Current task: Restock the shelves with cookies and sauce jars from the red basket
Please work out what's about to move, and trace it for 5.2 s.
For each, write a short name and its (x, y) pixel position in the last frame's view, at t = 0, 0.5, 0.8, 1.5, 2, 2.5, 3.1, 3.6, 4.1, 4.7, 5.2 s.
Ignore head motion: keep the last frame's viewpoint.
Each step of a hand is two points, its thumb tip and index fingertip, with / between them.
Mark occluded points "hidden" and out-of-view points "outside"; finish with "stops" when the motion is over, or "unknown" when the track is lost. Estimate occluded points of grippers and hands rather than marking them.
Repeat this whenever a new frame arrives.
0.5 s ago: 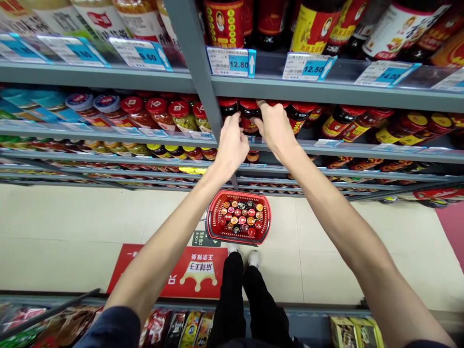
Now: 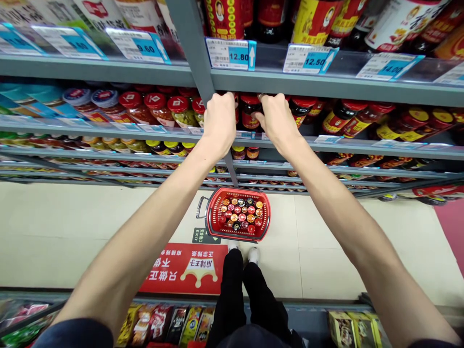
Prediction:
right hand: (246, 111)/(254, 103) (245, 110)/(253, 97) (247, 111)/(253, 99) (248, 112)/(254, 98) (254, 134)/(257, 132) (250, 131)/(255, 133) (251, 130)/(254, 135) (258, 148)/(260, 142) (257, 233)/(260, 232) (241, 222)/(238, 215) (241, 216)/(245, 210)

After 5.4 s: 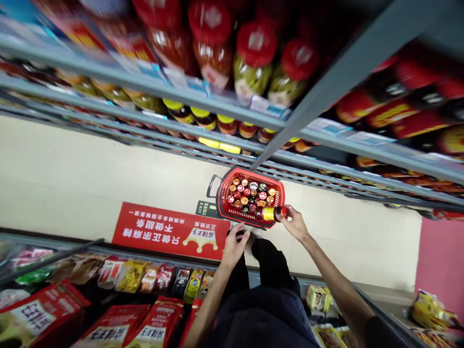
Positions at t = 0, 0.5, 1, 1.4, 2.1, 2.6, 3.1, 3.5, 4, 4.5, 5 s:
red-lidded chili sauce jar with yellow label: (274, 214) outside hidden hidden hidden outside outside outside outside outside outside
left hand: (247, 232)/(245, 225) outside/(432, 309) unknown
right hand: (277, 215)/(279, 209) outside unknown

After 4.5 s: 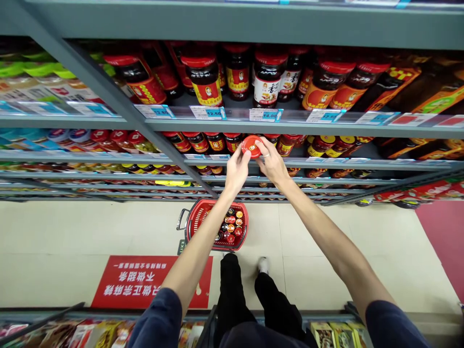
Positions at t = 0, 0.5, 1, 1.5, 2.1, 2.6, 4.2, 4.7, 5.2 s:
left hand: (252, 149)/(250, 142) (246, 141)/(250, 148) (244, 158)/(247, 152) (253, 146)/(249, 133) (250, 138)/(248, 135) (257, 160)/(257, 155) unknown
right hand: (257, 155)/(251, 142) (252, 151)/(255, 133) (253, 144)/(252, 133) (268, 147)/(270, 132) (265, 143)/(262, 133) (275, 159)/(275, 154) (264, 145)/(272, 133) (265, 140)/(266, 140) (268, 141)/(269, 145)

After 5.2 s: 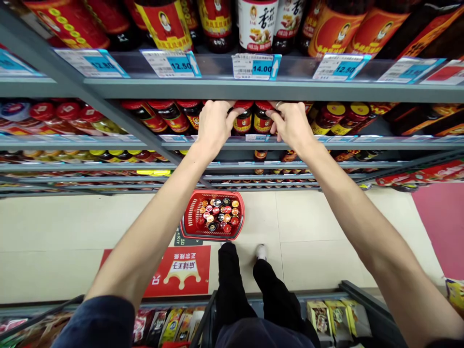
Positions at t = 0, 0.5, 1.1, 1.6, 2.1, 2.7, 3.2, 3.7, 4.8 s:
right hand: (262, 111)/(264, 119) (265, 127)/(267, 115) (266, 135)/(268, 138) (262, 135)/(263, 139) (261, 137)/(261, 139) (261, 135)/(262, 139) (262, 151)/(266, 142) (249, 254)/(251, 252) (206, 225)/(214, 222)

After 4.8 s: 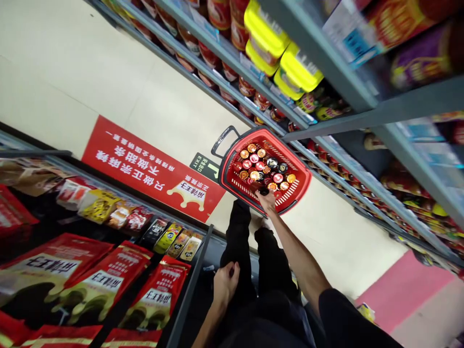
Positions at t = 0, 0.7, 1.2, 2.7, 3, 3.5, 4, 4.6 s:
black-lidded sauce jar with black and gold label: (263, 190) outside hidden hidden hidden hidden hidden outside
left hand: (239, 260)/(237, 273) outside unknown

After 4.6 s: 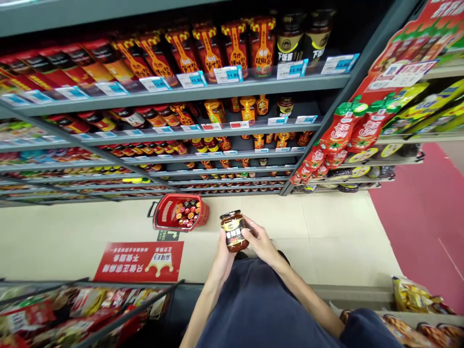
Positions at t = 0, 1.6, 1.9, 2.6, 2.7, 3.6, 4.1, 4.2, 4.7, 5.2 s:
black-lidded sauce jar with black and gold label: (235, 231) (134, 219) (148, 221) (76, 247) (69, 251) (86, 251) (79, 253) (75, 254) (74, 252) (113, 205)
left hand: (223, 227)/(238, 224) (118, 213)/(152, 203) (124, 218)/(156, 209) (52, 247)/(93, 231) (46, 250)/(87, 234) (71, 247)/(103, 237) (62, 249)/(100, 239) (60, 250)/(98, 242) (58, 250)/(92, 238) (104, 201)/(126, 200)
right hand: (240, 229)/(238, 214) (118, 234)/(140, 198) (143, 226)/(157, 199) (63, 253)/(100, 229) (52, 257)/(90, 232) (71, 256)/(104, 234) (57, 260)/(93, 238) (53, 262)/(88, 239) (55, 259)/(93, 236) (103, 205)/(125, 195)

